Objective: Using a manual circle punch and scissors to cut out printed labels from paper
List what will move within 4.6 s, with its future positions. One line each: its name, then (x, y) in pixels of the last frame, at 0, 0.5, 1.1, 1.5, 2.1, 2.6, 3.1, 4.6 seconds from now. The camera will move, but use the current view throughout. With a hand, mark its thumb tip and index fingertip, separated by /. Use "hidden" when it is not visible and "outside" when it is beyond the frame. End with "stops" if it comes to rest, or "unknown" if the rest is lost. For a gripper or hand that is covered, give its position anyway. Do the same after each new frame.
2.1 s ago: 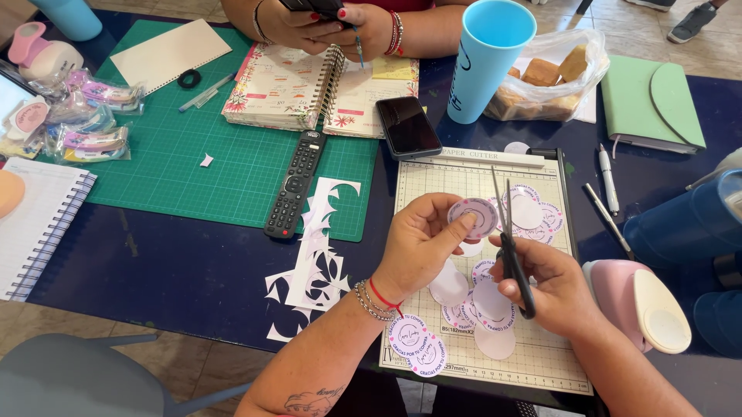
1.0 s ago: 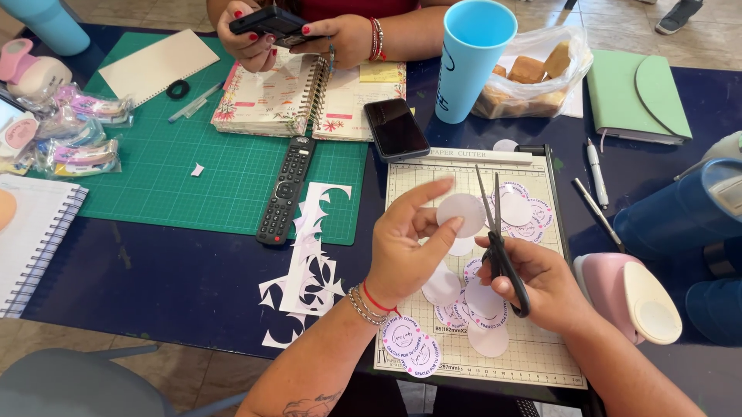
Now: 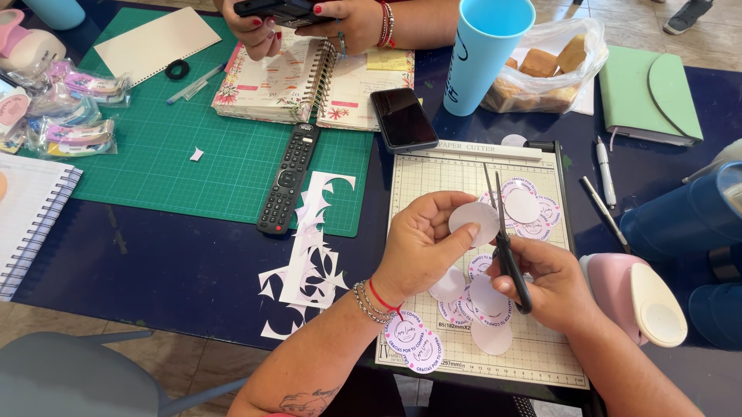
black-handled scissors: (503, 240) (504, 238) (504, 239) (503, 240) (500, 240) (497, 239) (515, 230) (578, 203)
round printed paper label: (474, 224) (474, 224) (474, 224) (471, 226) (466, 227) (463, 226) (463, 225) (443, 192)
left hand: (477, 230)/(473, 200) (476, 229)/(472, 200) (477, 230)/(472, 201) (476, 232)/(471, 202) (473, 231)/(471, 201) (470, 229)/(470, 199) (471, 229)/(470, 198) (438, 203)/(457, 194)
right hand: (492, 283)/(493, 243) (493, 283)/(494, 243) (493, 283)/(495, 245) (492, 284)/(495, 247) (494, 285)/(495, 250) (493, 283)/(496, 250) (502, 274)/(500, 237) (560, 235)/(553, 205)

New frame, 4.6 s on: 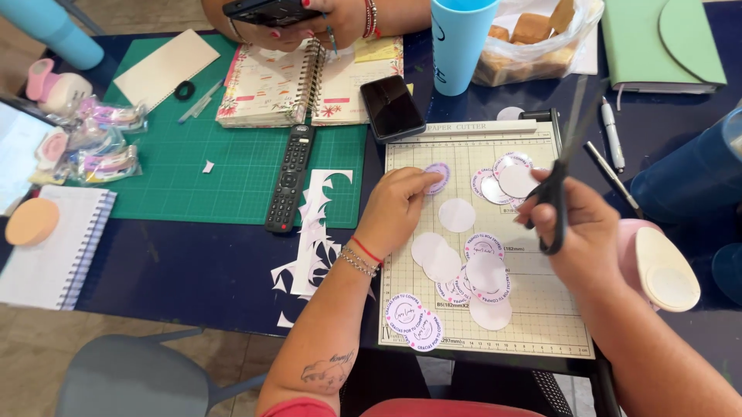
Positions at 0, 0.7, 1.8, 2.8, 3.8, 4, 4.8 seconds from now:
black-handled scissors: (558, 174) (572, 168) (521, 189) (505, 201) (489, 216) stops
round printed paper label: (457, 214) (474, 221) (461, 212) (442, 193) (407, 208) stops
left hand: (425, 190)/(442, 179) (468, 232)/(453, 205) (461, 212)/(459, 191) (447, 189)/(446, 172) (451, 204)/(435, 184) stops
right hand: (540, 208)/(536, 178) (549, 198)/(544, 175) (505, 221)/(505, 198) (492, 238)/(491, 206) (485, 261)/(479, 223) (486, 261)/(480, 223) (481, 258)/(481, 234)

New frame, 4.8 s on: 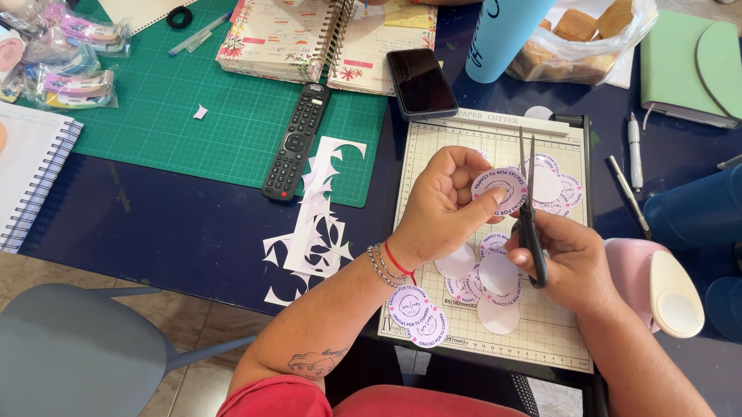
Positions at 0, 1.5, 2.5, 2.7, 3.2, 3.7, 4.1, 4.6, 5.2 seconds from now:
round printed paper label: (499, 191) (499, 190) (495, 183) (495, 180) (494, 183) (494, 188) (489, 177) (508, 173) (497, 188)
left hand: (500, 197)/(485, 171) (500, 195)/(487, 170) (496, 186)/(495, 168) (496, 187)/(495, 167) (504, 192)/(494, 169) (503, 194)/(481, 153) (495, 183)/(494, 178) (498, 185)/(506, 165) (502, 186)/(498, 166)

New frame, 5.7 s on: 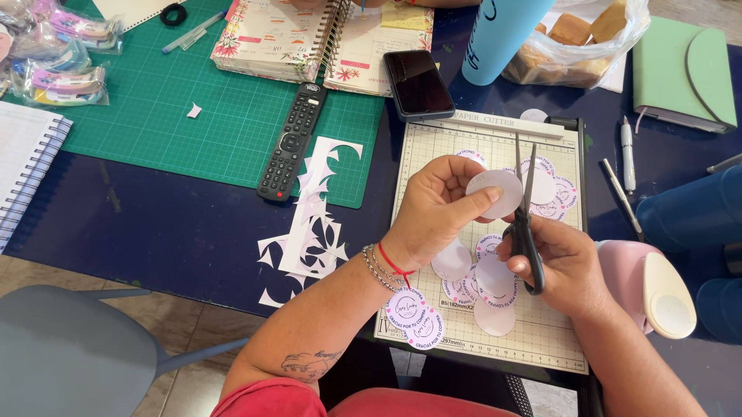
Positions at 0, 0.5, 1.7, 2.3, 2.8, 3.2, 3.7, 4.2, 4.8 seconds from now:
black-handled scissors: (522, 215) (521, 214) (521, 215) (519, 215) (520, 214) (526, 213) (549, 205) (522, 214) (519, 215)
right hand: (505, 264)/(506, 224) (506, 262)/(509, 225) (504, 262)/(510, 222) (504, 263)/(509, 226) (503, 262)/(509, 226) (507, 260)/(509, 220) (525, 242)/(525, 199) (504, 259)/(509, 215) (505, 264)/(509, 223)

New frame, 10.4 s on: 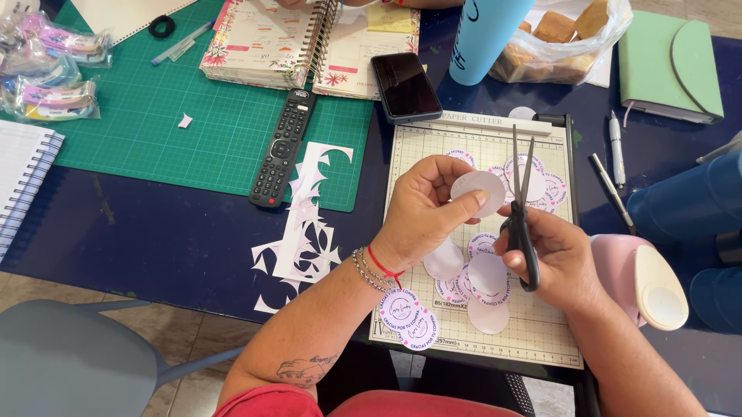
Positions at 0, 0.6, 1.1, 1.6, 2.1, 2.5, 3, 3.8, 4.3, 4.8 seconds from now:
left hand: (486, 198)/(475, 176) (488, 196)/(486, 174) (487, 197)/(481, 177) (487, 195)/(487, 195) (487, 198)/(487, 201) (486, 199)/(487, 203) (486, 198)/(486, 203) (485, 197)/(483, 201) stops

